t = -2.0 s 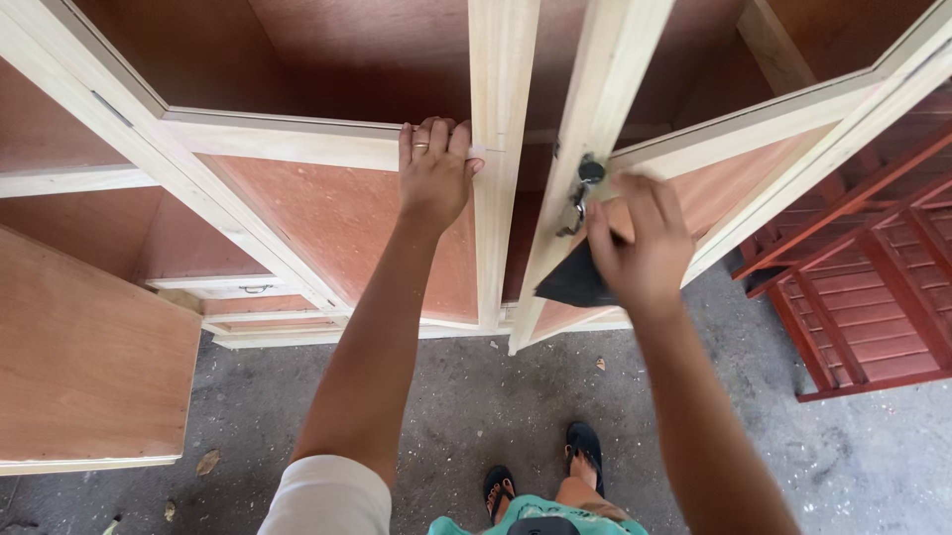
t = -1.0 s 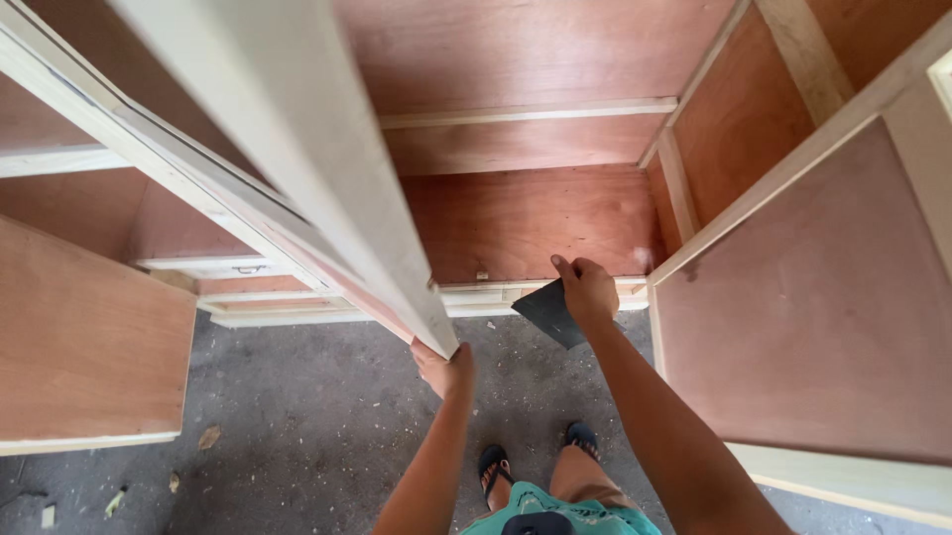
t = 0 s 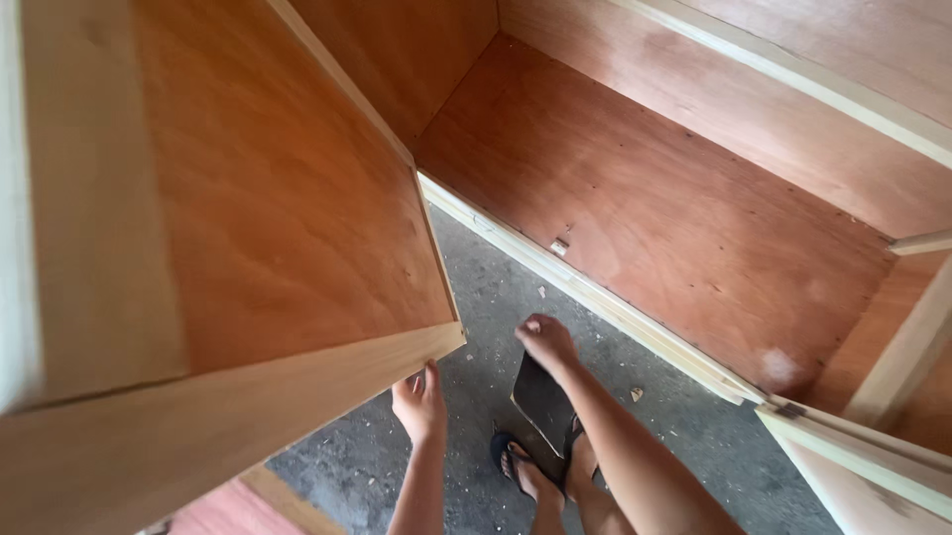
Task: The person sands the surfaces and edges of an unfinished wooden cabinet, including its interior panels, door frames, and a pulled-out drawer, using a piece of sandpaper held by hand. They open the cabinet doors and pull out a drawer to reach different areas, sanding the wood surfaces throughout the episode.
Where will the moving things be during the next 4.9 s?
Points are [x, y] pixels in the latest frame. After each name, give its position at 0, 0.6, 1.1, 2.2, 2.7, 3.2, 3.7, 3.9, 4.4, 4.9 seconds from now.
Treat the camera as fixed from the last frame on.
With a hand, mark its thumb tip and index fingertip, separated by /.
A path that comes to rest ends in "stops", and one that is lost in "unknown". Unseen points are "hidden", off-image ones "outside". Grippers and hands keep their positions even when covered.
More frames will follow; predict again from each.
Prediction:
dark sandpaper sheet: [541, 398] [491, 386] [500, 377] [554, 310] [558, 316] [559, 312] [637, 328] [688, 390] outside outside
wooden cabinet door with lock and handle: [870, 490] [870, 490] [870, 490] [870, 490] [870, 490] [870, 490] [870, 490] [870, 490] [870, 490] outside
wooden framed cabinet door without handle: [290, 223] [312, 290] [297, 287] [395, 223] [392, 216] [393, 218] [440, 99] stops
left hand: [427, 353]/[413, 352] [438, 355]/[432, 358] [453, 361]/[437, 364] [526, 306]/[522, 303] [533, 312]/[528, 321] [535, 306]/[530, 313] [610, 308]/[579, 266] [663, 342]/[653, 288] outside unknown
right hand: [511, 320]/[517, 324] [458, 323]/[455, 331] [474, 315]/[476, 322] [552, 250]/[549, 254] [554, 253]/[552, 245] [550, 248]/[550, 246] [700, 250]/[692, 275] [803, 342]/[776, 368] outside unknown

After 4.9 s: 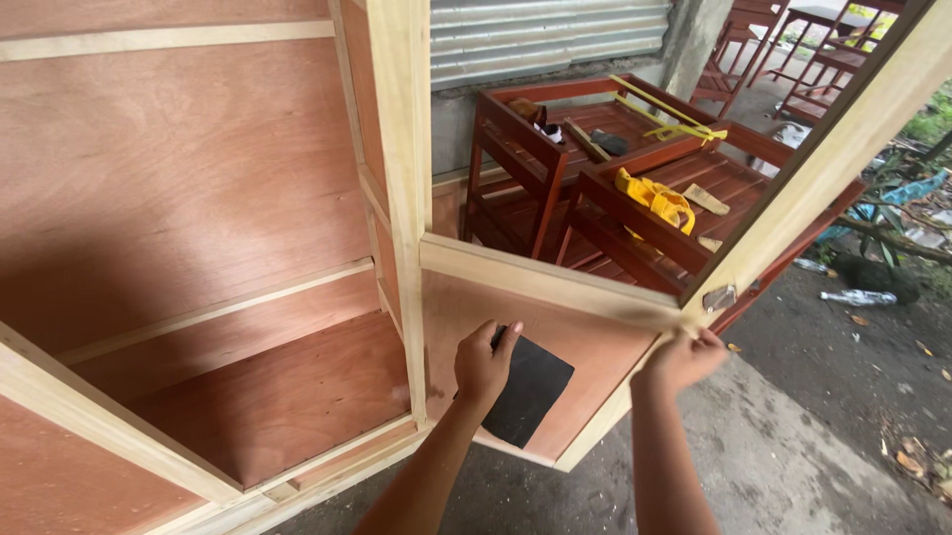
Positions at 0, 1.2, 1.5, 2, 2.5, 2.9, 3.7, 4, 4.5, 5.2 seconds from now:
dark sandpaper sheet: [527, 389] [354, 484] [256, 483] outside outside outside outside outside outside [200, 401]
wooden cabinet door with lock and handle: [573, 339] [500, 445] [392, 459] [285, 382] [266, 362] [267, 357] [272, 351] stops
bunch of black-headed keys: hidden hidden outside outside [30, 314] [41, 303] [48, 297] [58, 287] [23, 303] [17, 305]
left hand: [518, 324]/[499, 350] [346, 455]/[344, 452] [228, 454]/[246, 450] outside outside outside outside outside outside [151, 369]/[161, 361]
right hand: [680, 326]/[699, 328] [592, 506]/outside outside [145, 424]/[184, 402] [62, 305]/[75, 326] [97, 284]/[71, 307] [75, 287]/[113, 291] [110, 301]/[111, 295] [82, 272]/[48, 286] [212, 391]/[222, 389]

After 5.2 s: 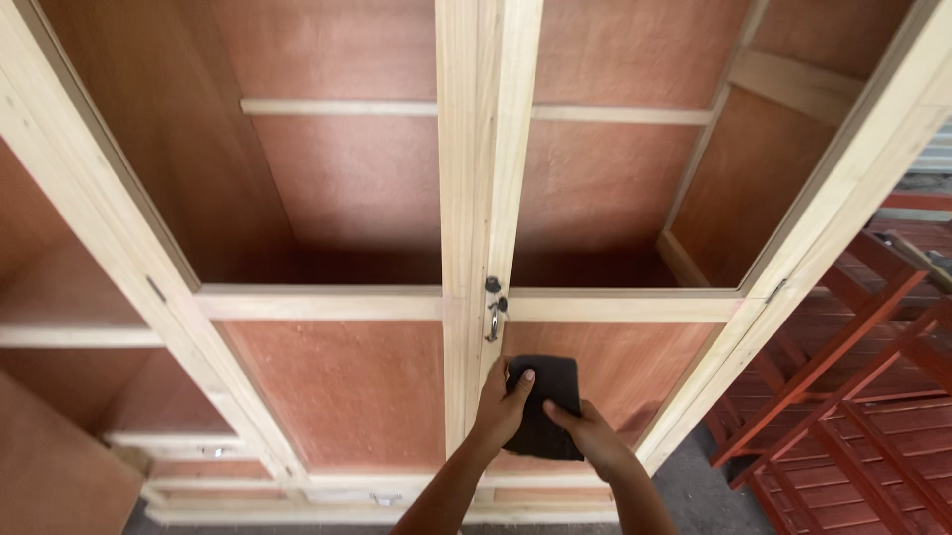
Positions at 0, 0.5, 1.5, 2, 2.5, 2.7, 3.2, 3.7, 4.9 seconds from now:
dark sandpaper sheet: [543, 406] [563, 291] [594, 319] [528, 307] [413, 390] [368, 336] [268, 314] [400, 317] [381, 328]
left hand: [531, 366]/[529, 361] [500, 373]/[493, 355] [534, 351]/[534, 334] [473, 364]/[456, 350] [376, 391]/[383, 386] [345, 381]/[333, 374] [261, 383]/[250, 372] [223, 258]/[95, 246] [210, 260]/[100, 240]
right hand: [549, 400]/[542, 400] [537, 315]/[544, 286] [573, 344]/[573, 319] [513, 342]/[510, 323] [409, 416]/[397, 404] [393, 347]/[363, 319] [295, 319]/[250, 305] [412, 328]/[381, 310] [397, 331]/[363, 314]

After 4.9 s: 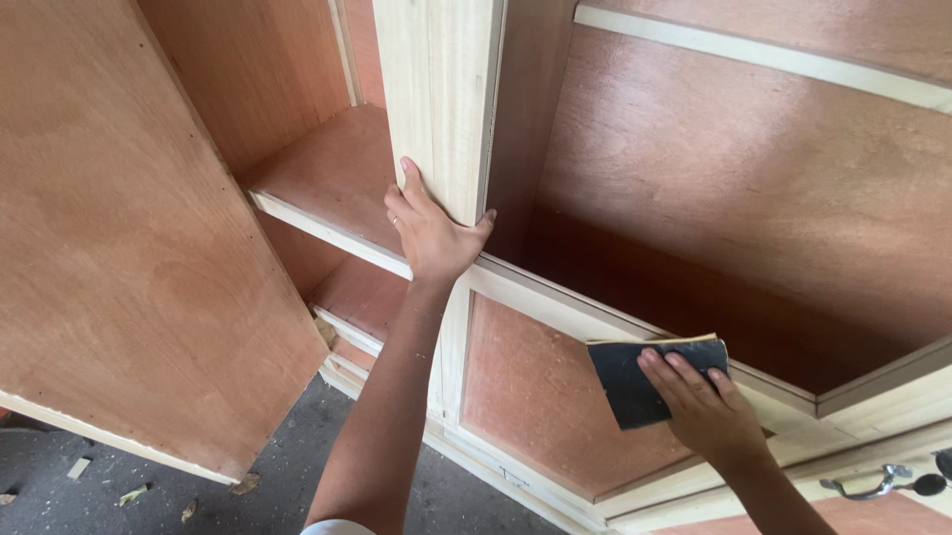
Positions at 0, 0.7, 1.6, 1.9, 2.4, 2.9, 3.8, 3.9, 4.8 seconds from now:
dark sandpaper sheet: [652, 379] [657, 389] [486, 296] [633, 372] [488, 303] [499, 309] [488, 313] [549, 340] [765, 460]
left hand: [487, 216]/[397, 163] [488, 222]/[395, 167] [488, 225]/[393, 167] [488, 227]/[391, 169] [485, 224]/[390, 164] [485, 227]/[391, 169] [476, 231]/[378, 173] [474, 232]/[382, 184] [702, 390]/[705, 384]
right hand: [666, 388]/[638, 355] [668, 402]/[647, 367] [510, 316]/[477, 275] [640, 388]/[622, 348] [499, 337]/[479, 289] [534, 334]/[498, 289] [524, 332]/[488, 294] [579, 360]/[552, 325] [704, 444]/[783, 466]

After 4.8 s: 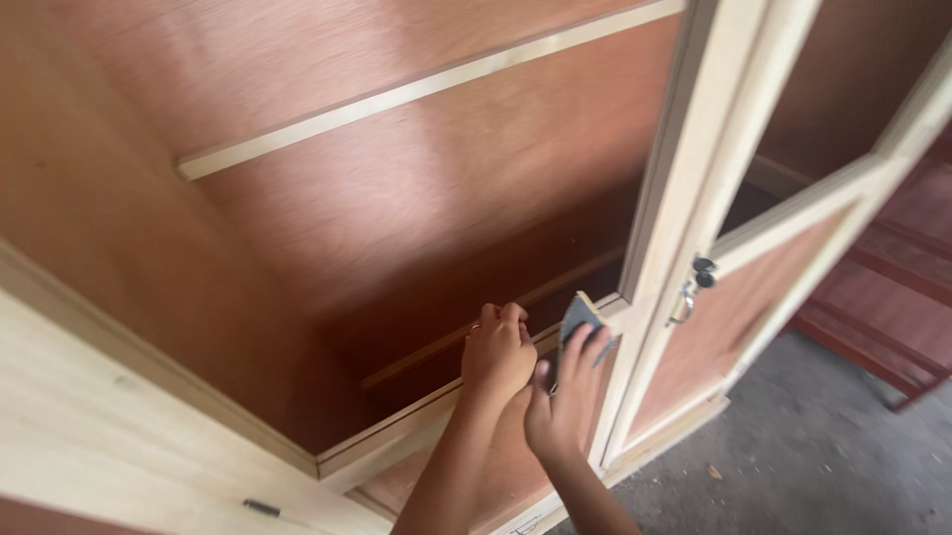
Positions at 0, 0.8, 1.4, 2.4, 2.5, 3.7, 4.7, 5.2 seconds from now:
dark sandpaper sheet: [585, 327] [630, 401] [644, 320] [622, 324] [608, 348] [581, 364] [603, 343] [607, 345]
left hand: [521, 326]/[519, 319] [549, 325]/[546, 326] [556, 327]/[553, 337] [585, 355]/[566, 342] [584, 355]/[568, 347] [555, 318]/[549, 315] [560, 326]/[549, 329] [559, 330]/[549, 331]
right hand: [554, 355]/[594, 320] [651, 397]/[648, 378] [601, 367]/[635, 329] [576, 366]/[649, 317] [541, 389]/[638, 321] [558, 373]/[607, 330] [582, 342]/[633, 318] [597, 344]/[643, 326]

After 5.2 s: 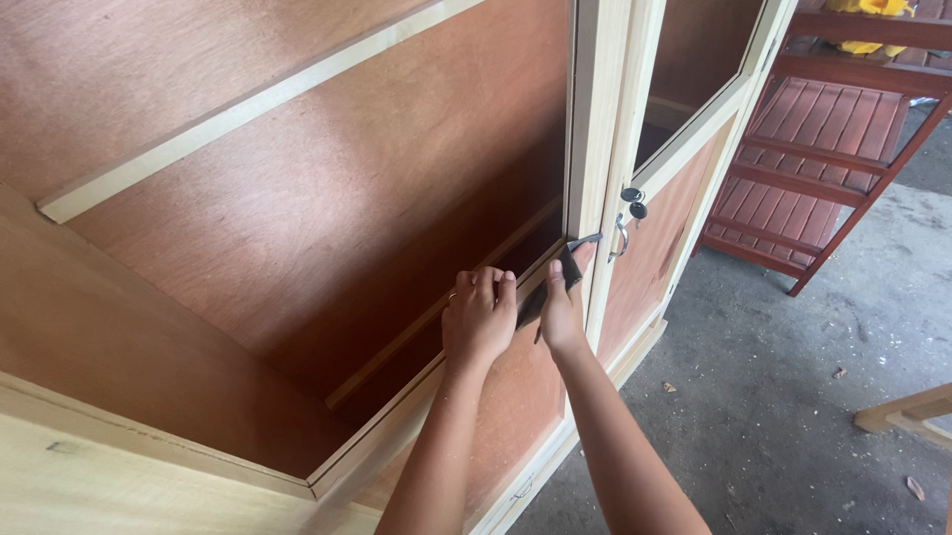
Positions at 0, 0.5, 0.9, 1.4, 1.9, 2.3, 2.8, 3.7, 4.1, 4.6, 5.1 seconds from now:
dark sandpaper sheet: [553, 279] [540, 293] [546, 295] [560, 284] [545, 270] [561, 268] [465, 335] [479, 267] [287, 407] [225, 369] [266, 406]
left hand: [507, 276]/[498, 283] [501, 273]/[496, 275] [500, 276]/[495, 278] [501, 277]/[497, 281] [480, 268]/[484, 271] [462, 260]/[471, 258] [388, 311]/[385, 302] outside/[188, 516] outside outside outside
right hand: [544, 279]/[580, 256] [525, 287]/[566, 254] [529, 296]/[565, 264] [551, 285]/[562, 273] [510, 297]/[533, 254] [533, 300]/[532, 254] [461, 381]/[435, 324] [458, 306]/[439, 274] [275, 417]/[255, 417] [195, 398]/[194, 339] [217, 432]/[221, 359]

